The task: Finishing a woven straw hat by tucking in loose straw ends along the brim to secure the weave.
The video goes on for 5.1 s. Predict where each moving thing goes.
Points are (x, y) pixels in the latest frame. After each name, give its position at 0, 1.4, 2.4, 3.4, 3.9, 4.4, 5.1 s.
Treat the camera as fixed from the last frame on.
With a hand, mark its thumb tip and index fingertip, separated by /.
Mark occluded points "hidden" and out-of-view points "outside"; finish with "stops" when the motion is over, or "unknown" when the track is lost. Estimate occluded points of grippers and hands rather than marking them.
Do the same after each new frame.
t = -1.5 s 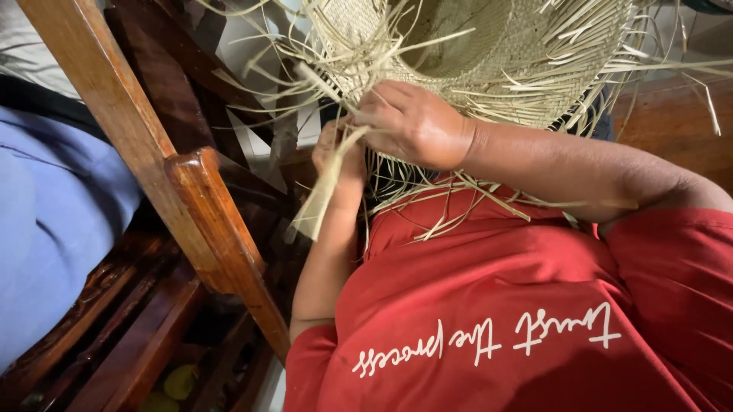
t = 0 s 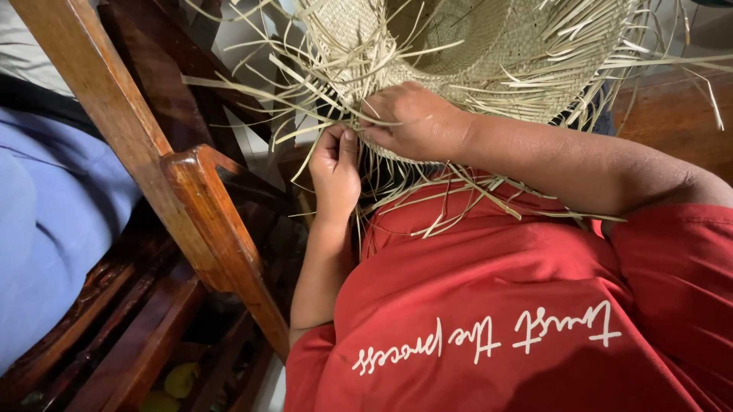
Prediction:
woven straw hat: (464, 51) (462, 58) (464, 65) (461, 55) (457, 62) (461, 67) (463, 71)
left hand: (348, 131)/(360, 138) (352, 137)/(358, 141) (357, 138)/(354, 125) stops
right hand: (369, 133)/(377, 128) (372, 128)/(373, 128) (355, 125)/(358, 121) (357, 124)/(348, 117) (372, 114)/(354, 104) (360, 102)/(365, 95) (371, 130)/(364, 123)

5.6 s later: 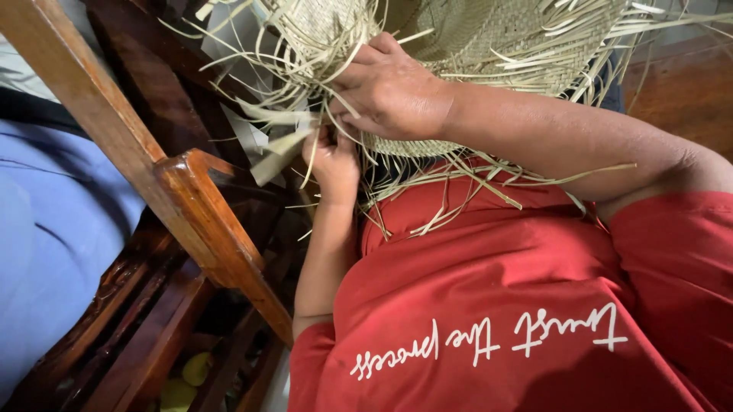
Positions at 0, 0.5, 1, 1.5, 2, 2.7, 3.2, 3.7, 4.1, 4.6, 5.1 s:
woven straw hat: (449, 40) (453, 22) (447, 28) (451, 27) (446, 25) (448, 26) (449, 32) (452, 33) stops
left hand: (345, 121)/(343, 115) (347, 118)/(344, 108) (335, 113)/(339, 117) (341, 106)/(342, 116) (339, 128)/(345, 134) (339, 132)/(343, 129) (335, 130)/(338, 131) (341, 135)/(336, 133) (334, 125)/(339, 125) (339, 123)/(340, 120) (335, 118)/(342, 119)
right hand: (353, 119)/(346, 115) (346, 113)/(344, 102) (348, 143)/(353, 139) (362, 129)/(366, 131) (353, 160)/(345, 156) (349, 111)/(355, 104) (352, 123)/(350, 117) (344, 125)/(350, 127) (365, 119)/(351, 116) (341, 112)/(342, 105) (350, 114)/(352, 109)

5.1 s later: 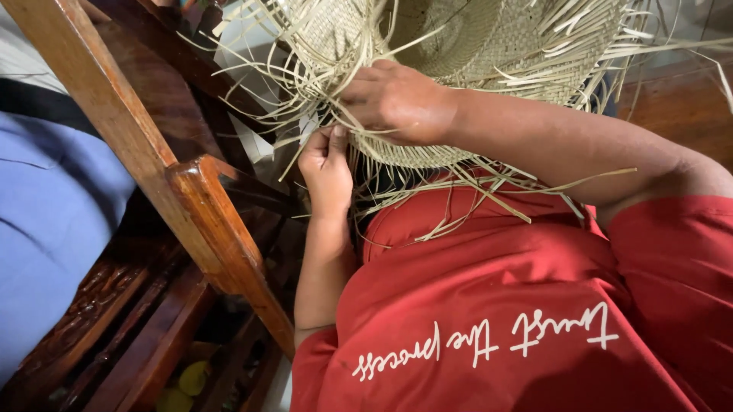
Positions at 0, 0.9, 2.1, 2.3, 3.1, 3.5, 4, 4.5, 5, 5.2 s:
left hand: (341, 130)/(347, 132) (346, 126)/(353, 136) (351, 131)/(348, 118) (350, 133)/(348, 119) (342, 125)/(343, 117) (347, 129)/(352, 133) (350, 129)/(354, 136) (353, 129)/(356, 131) (353, 131)/(351, 126) (352, 132)/(349, 123)
right hand: (356, 126)/(358, 121) (363, 103)/(341, 90) (369, 113)/(366, 108) (372, 127)/(371, 115) (372, 118)/(364, 106) (344, 120)/(350, 112) (350, 125)/(354, 123) (334, 118)/(350, 115) (333, 123)/(340, 120) (331, 129)/(327, 124)

